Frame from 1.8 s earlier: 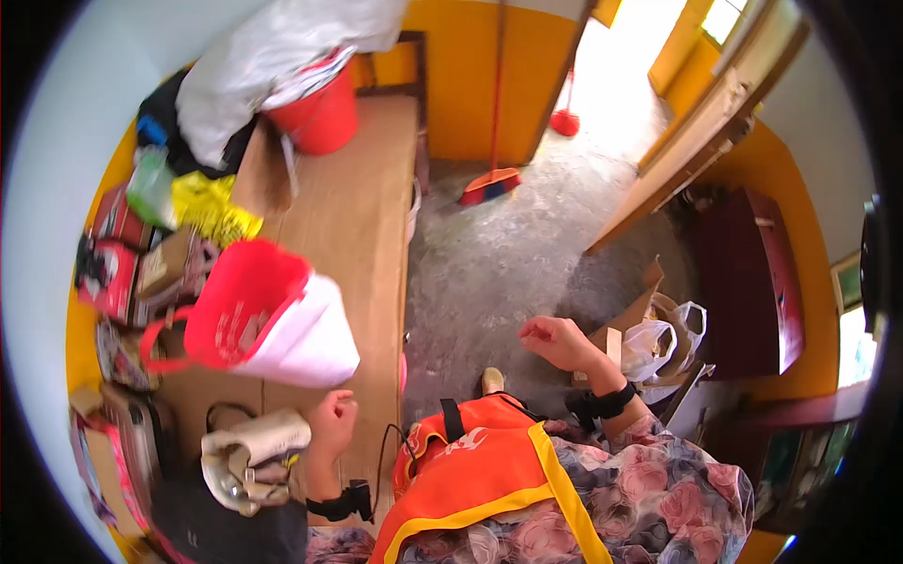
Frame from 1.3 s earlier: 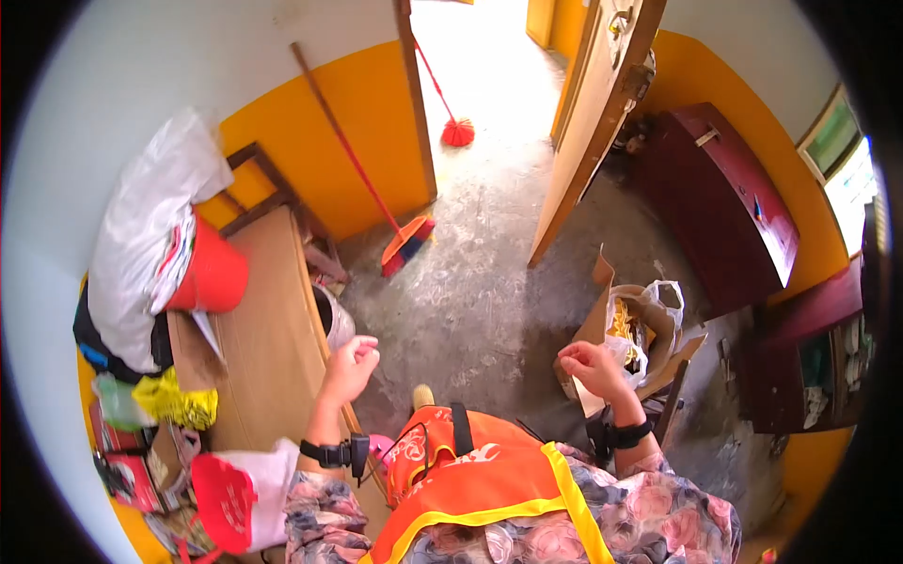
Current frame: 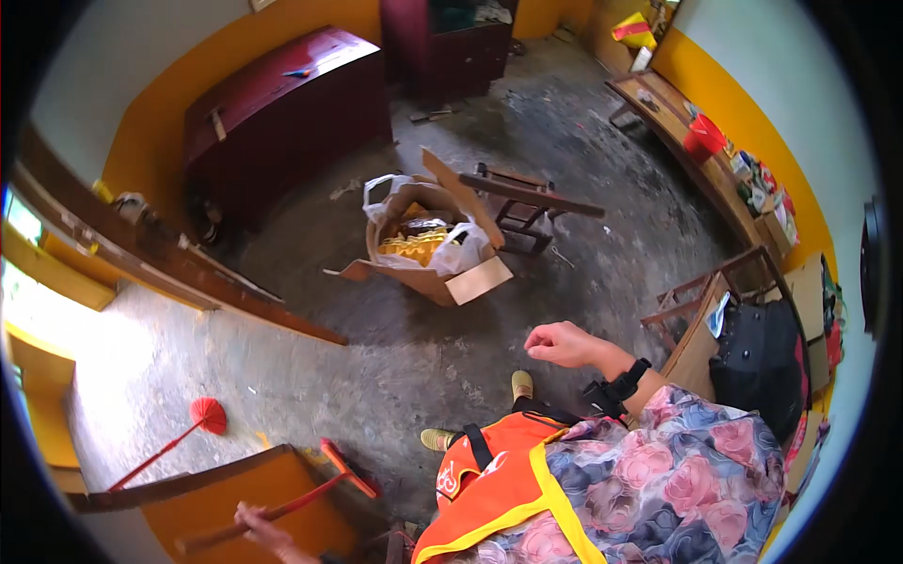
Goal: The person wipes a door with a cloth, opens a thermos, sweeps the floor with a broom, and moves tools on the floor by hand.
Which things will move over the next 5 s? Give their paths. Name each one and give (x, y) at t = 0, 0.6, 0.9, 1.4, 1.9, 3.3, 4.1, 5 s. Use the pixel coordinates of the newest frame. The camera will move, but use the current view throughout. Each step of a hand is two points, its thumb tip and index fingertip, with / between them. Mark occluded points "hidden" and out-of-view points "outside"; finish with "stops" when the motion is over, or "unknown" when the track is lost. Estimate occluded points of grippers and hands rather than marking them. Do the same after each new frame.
red broom with wooden handle: (299, 501) (577, 275) (662, 267) (698, 254) (675, 175) (600, 48) (581, 25) (569, 29)
left hand: (240, 509)/(249, 512) (675, 222)/(667, 228) (728, 237)/(726, 226) (664, 174)/(662, 175) (633, 122)/(630, 124) (617, 4)/(617, 1) outside outside
right hand: (533, 354)/(532, 347) (660, 280)/(650, 284) (708, 221)/(695, 221) (723, 213)/(718, 213) (698, 137)/(696, 139) (609, 18)/(609, 19) (584, 10)/(585, 10) (570, 18)/(571, 18)

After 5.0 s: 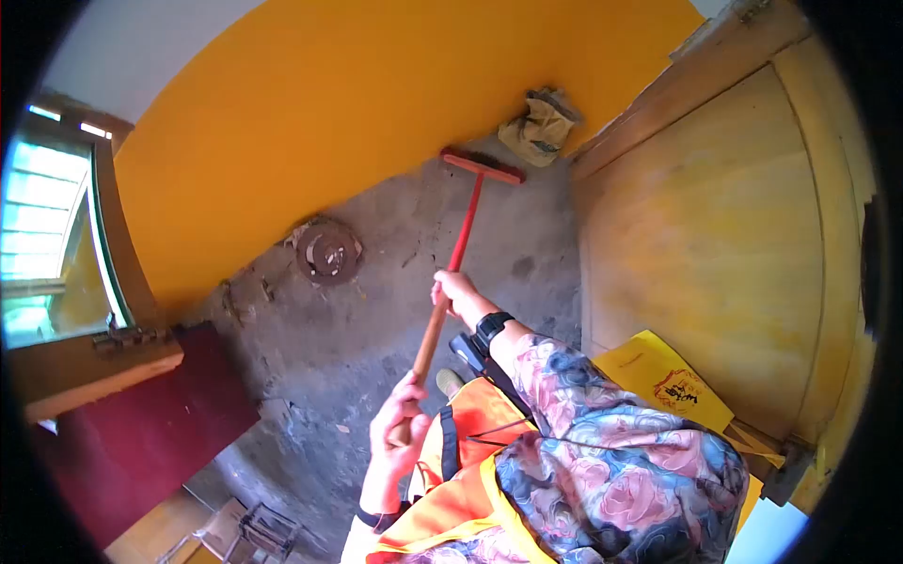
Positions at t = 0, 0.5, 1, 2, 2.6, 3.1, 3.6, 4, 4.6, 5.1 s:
red broom with wooden handle: (453, 268) (358, 446) (363, 483) (324, 523) (489, 286) (458, 211) (385, 274) (368, 329) (300, 460) (300, 469)
left hand: (427, 415)/(422, 416) outside outside outside (436, 464)/(419, 454) (427, 384)/(413, 409) (401, 445)/(401, 457) (396, 479)/(392, 485) outside outside
right hand: (435, 277)/(436, 281) (342, 463)/(347, 466) (366, 480)/(368, 478) (328, 526)/(331, 526) (460, 281)/(464, 285) (416, 263)/(419, 266) (376, 319)/(378, 321) (376, 353)/(375, 350) (325, 457)/(329, 459) (335, 467)/(339, 467)

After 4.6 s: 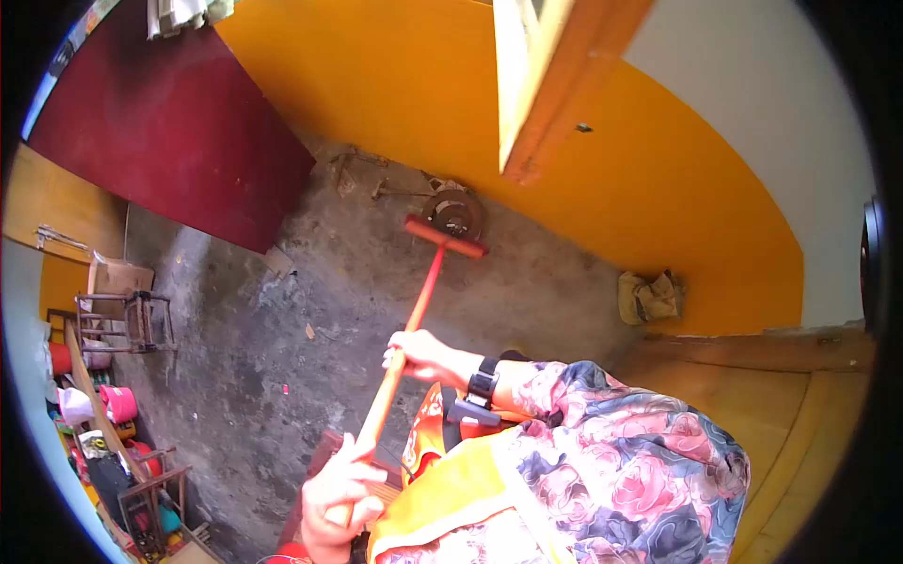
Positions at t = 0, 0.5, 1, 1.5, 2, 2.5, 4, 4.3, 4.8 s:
red broom with wooden handle: (412, 324) (370, 317) (366, 295) (364, 262) (193, 183) (129, 126) (390, 159) (427, 175) (380, 220)
yellow-framed window sash: (543, 70) (543, 70) (543, 70) (543, 70) outside outside hidden hidden hidden
left hand: (375, 502)/(369, 504) (363, 484)/(355, 488) (367, 447)/(351, 448) (352, 389)/(344, 400) (153, 270)/(156, 285) (157, 209)/(155, 224) (311, 183)/(310, 196) (374, 186)/(372, 191) (369, 239)/(362, 242)
right hand: (388, 341)/(389, 346) (367, 355)/(369, 358) (367, 340)/(369, 343) (371, 312)/(373, 319) (519, 162)/(498, 182) (505, 103)/(449, 122) (504, 226)/(503, 223) (484, 232)/(485, 228) (477, 228)/(479, 230)

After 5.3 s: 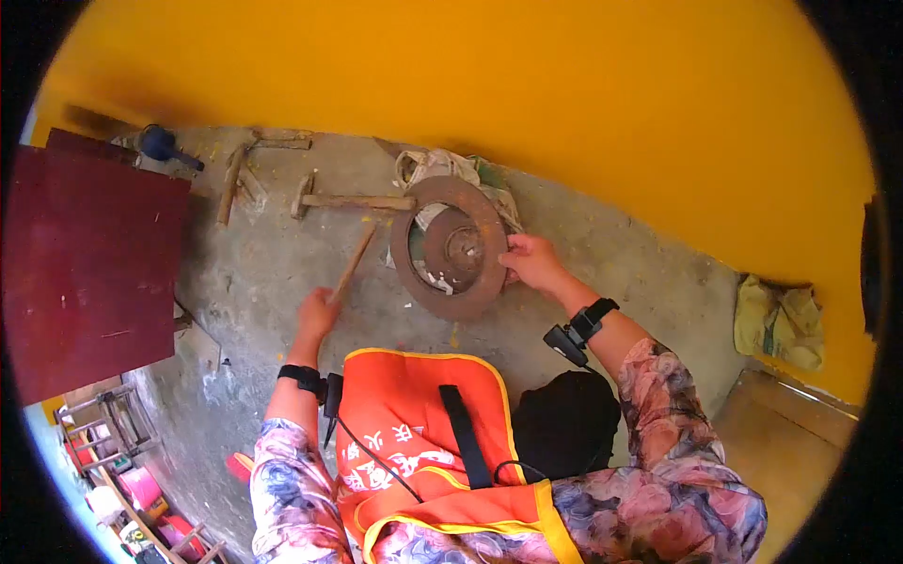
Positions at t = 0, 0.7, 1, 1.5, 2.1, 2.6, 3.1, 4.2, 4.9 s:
red broom with wooden handle: (333, 299) (432, 287) stops
large rusty metal ring: (449, 248) (607, 295) (638, 287) (694, 241) (705, 228) (687, 224) stops
medium rusty metal ring: (457, 248) (468, 252) (514, 266) (622, 239) (661, 233) (655, 227) stops
small rusty metal lid: (464, 250) (464, 250) (464, 250) (464, 250) (464, 250) (473, 236) (493, 279) (697, 236) hidden
left hand: (336, 301)/(327, 293) (435, 245)/(426, 237) (492, 277)/(491, 272) (620, 237)/(627, 234) (670, 239)/(684, 222) (498, 237)/(490, 216) (493, 283)/(497, 280) (576, 317)/(586, 289) (455, 218)/(442, 200)
right hand: (498, 258)/(497, 251) (650, 318)/(647, 307) (686, 300)/(684, 289) (733, 245)/(730, 232) (736, 248)/(742, 228) (679, 280)/(681, 268) (620, 309)/(615, 298) (707, 246)/(708, 237) (674, 275)/(670, 277)

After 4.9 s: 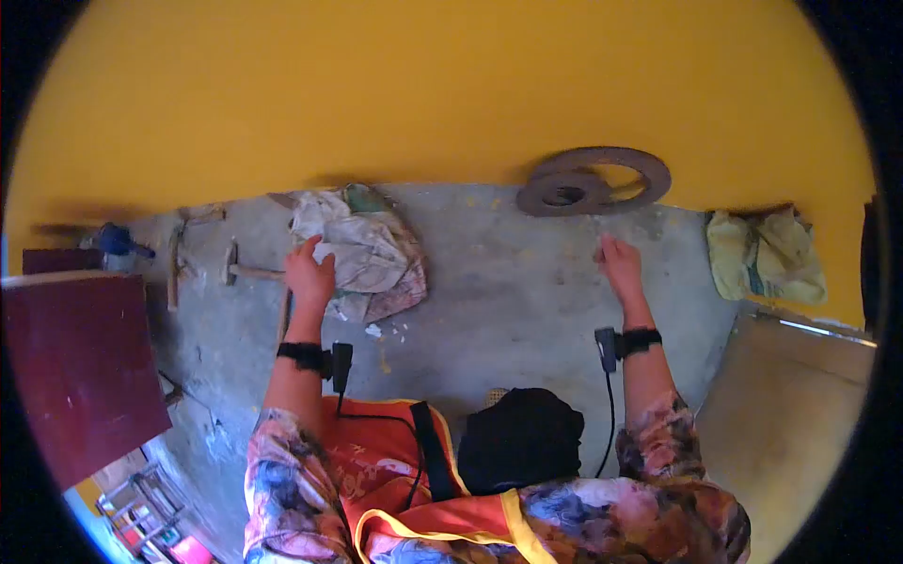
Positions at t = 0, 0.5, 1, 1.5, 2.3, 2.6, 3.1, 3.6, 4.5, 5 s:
white and green woven bag: (363, 251) (353, 253) (331, 276) (316, 289) (369, 331) (485, 314) (743, 322) (741, 235) (651, 246) (651, 246)
left hand: (332, 256)/(317, 243) (334, 275)/(335, 268) (321, 342)/(327, 332) (272, 355)/(275, 341) (330, 397)/(336, 394) (408, 394)/(414, 390) (570, 436)/(612, 431) (407, 344)/(424, 323) (290, 303)/(287, 290) (325, 242)/(325, 231)
right hand: (601, 242)/(600, 245) (530, 301)/(527, 291) (396, 321)/(407, 301) (428, 310)/(431, 304) (402, 299)/(432, 289) (532, 259)/(549, 270) (787, 270)/(787, 274) (770, 195)/(779, 191) (538, 293)/(529, 270) (587, 333)/(587, 318)

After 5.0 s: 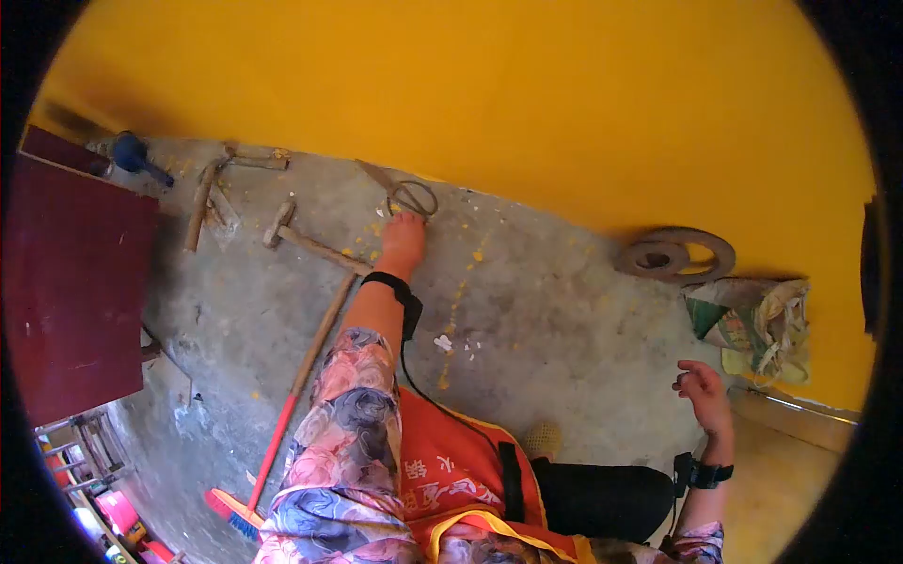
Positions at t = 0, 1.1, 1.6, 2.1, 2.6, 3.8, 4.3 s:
rusty scissors: (401, 192) (478, 241) (527, 253) (511, 258) (520, 246) (528, 253) (513, 302)
wooden-handled brick hammer: (202, 202) (202, 202) (212, 179) (234, 192) (229, 200) (257, 306) (257, 306)
wooden-handled trowel: (223, 206) (223, 206) (210, 200) (198, 194) (201, 215) (228, 305) (228, 305)
flat metal bar tool: (258, 161) (258, 161) (258, 161) (258, 161) (258, 161) (187, 217) (244, 346)
left hand: (415, 236)/(415, 224) (236, 309)/(227, 295) (213, 203)/(202, 199) (235, 193)/(208, 202) (244, 230)/(222, 219) (197, 235)/(197, 250) (258, 359)/(249, 363)
right hand: (683, 379)/(679, 366) (476, 268)/(476, 264) (515, 240)/(515, 231) (499, 254)/(501, 256) (503, 225)/(503, 221) (519, 236)/(516, 229) (505, 349)/(498, 334)

